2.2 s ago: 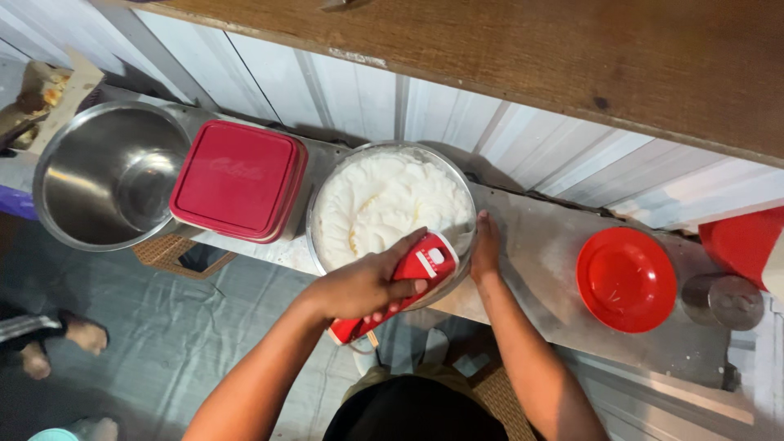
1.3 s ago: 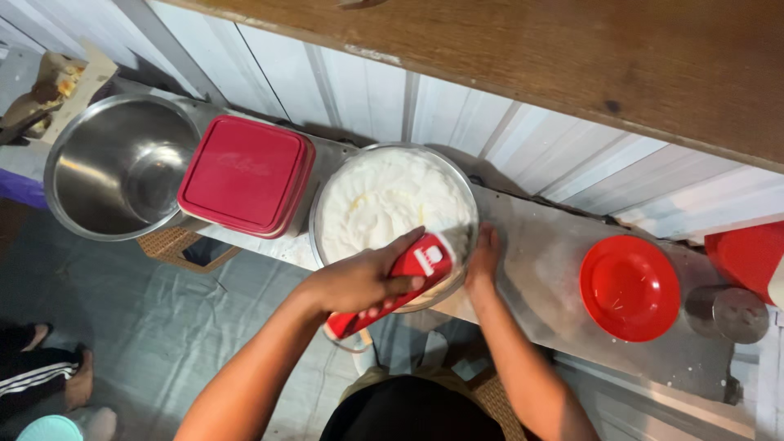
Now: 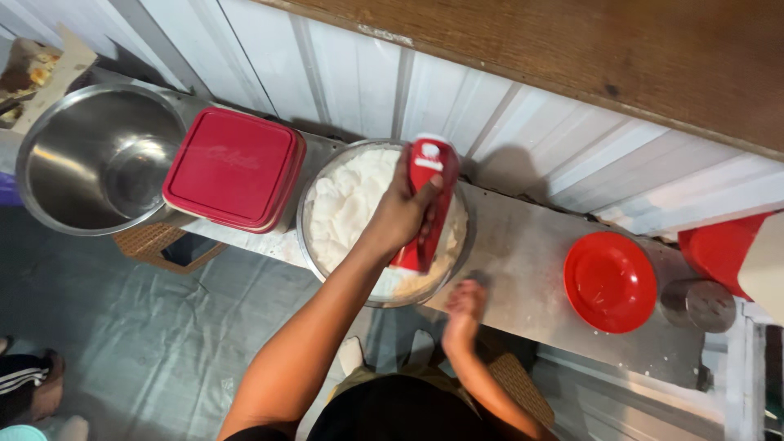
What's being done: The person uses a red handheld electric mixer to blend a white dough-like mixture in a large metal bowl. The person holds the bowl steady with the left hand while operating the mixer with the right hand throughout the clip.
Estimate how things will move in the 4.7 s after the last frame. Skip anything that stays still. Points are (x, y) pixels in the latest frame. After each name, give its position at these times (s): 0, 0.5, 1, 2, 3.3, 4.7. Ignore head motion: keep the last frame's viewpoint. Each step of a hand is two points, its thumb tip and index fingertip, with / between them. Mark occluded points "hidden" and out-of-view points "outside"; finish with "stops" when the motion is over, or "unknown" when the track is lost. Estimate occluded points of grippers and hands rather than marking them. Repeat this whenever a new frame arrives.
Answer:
red electric hand mixer: (424, 206) (402, 257) (389, 240) (385, 278) (448, 213) (443, 239)
metal bowl of white mixture: (386, 223) (386, 223) (386, 223) (397, 217) (418, 197) (416, 196)
left hand: (439, 181)/(405, 145) (424, 254)/(414, 204) (413, 228)/(393, 176) (407, 267)/(394, 217) (460, 193)/(435, 157) (467, 225)/(449, 180)
right hand: (467, 288)/(466, 283) (557, 293)/(556, 286) (574, 273)/(567, 264) (488, 243)/(487, 235) (466, 289)/(458, 283) (467, 260)/(459, 254)

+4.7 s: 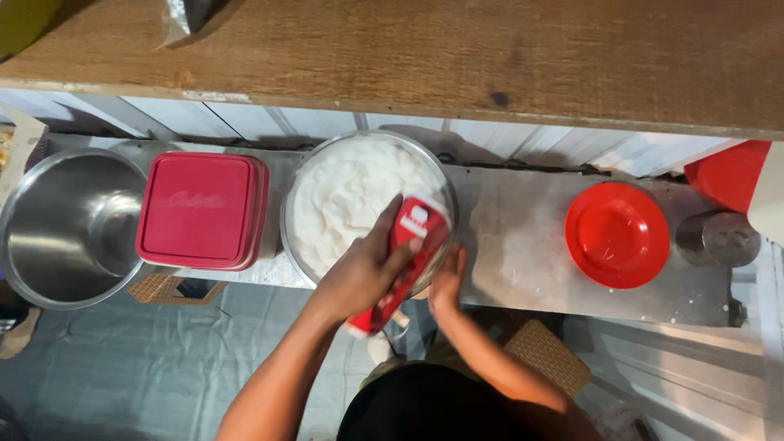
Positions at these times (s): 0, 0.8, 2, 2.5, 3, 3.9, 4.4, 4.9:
red electric hand mixer: (399, 263) (374, 259) (390, 249) (433, 232) (381, 282) (391, 307) (430, 228) (391, 306)
metal bowl of white mixture: (370, 217) (348, 233) (438, 254) (418, 233) (413, 233) (398, 236) (394, 240) (386, 244)
left hand: (418, 246)/(395, 197) (393, 241)/(369, 194) (419, 239)/(395, 184) (455, 218)/(429, 171) (409, 272)/(387, 213) (424, 312)/(411, 239) (452, 214)/(412, 167) (417, 304)/(410, 234)
right hand: (454, 252)/(446, 247) (443, 261)/(436, 252) (543, 256)/(533, 250) (478, 298)/(468, 296) (499, 233)/(490, 227) (492, 209)/(480, 209) (477, 286)/(462, 280) (483, 225)/(484, 217)

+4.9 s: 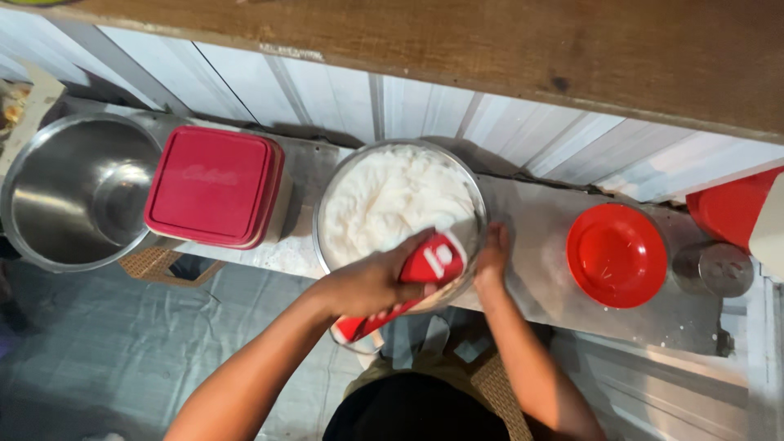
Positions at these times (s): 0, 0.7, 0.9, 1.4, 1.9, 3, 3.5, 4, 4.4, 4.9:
red electric hand mixer: (402, 284) (392, 263) (383, 274) (397, 212) (417, 259) (431, 218) (414, 240) (383, 270) (357, 211) (389, 191)
metal bowl of white mixture: (401, 225) (397, 216) (382, 217) (402, 220) (415, 222) (445, 224) (446, 223) (422, 222) (427, 226) (431, 234)
left hand: (428, 285)/(427, 217) (417, 256)/(409, 198) (411, 271)/(403, 211) (419, 195)/(387, 145) (445, 251)/(428, 196) (449, 198)/(417, 160) (431, 220)/(401, 180) (394, 259)/(369, 212) (411, 230)/(373, 191) (439, 218)/(411, 175)
right hand: (493, 224)/(494, 217) (499, 209)/(487, 205) (482, 223)/(477, 217) (506, 243)/(501, 233) (484, 282)/(476, 276) (490, 287)/(482, 289) (503, 264)/(492, 260) (503, 264)/(494, 256) (499, 263)/(492, 257) (500, 262)/(487, 263)

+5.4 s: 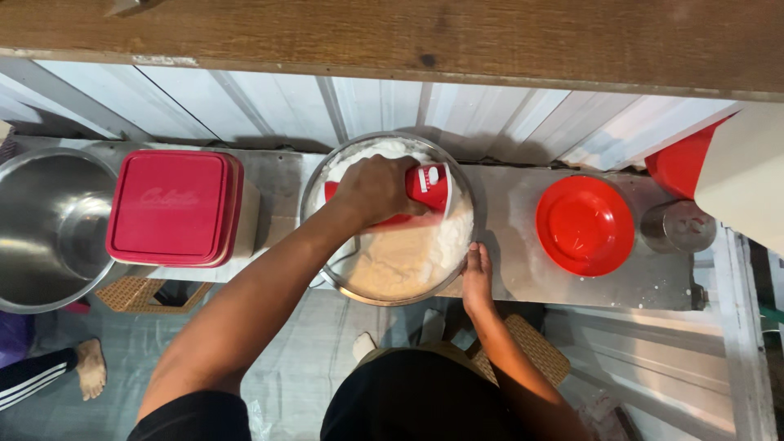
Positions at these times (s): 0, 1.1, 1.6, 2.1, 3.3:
red electric hand mixer: (390, 196) (377, 223) (345, 210) (350, 192) (347, 188)
left hand: (424, 219)/(411, 170) (418, 239)/(394, 204) (392, 233)/(368, 193) (400, 212)/(371, 174) (393, 211)/(370, 163)

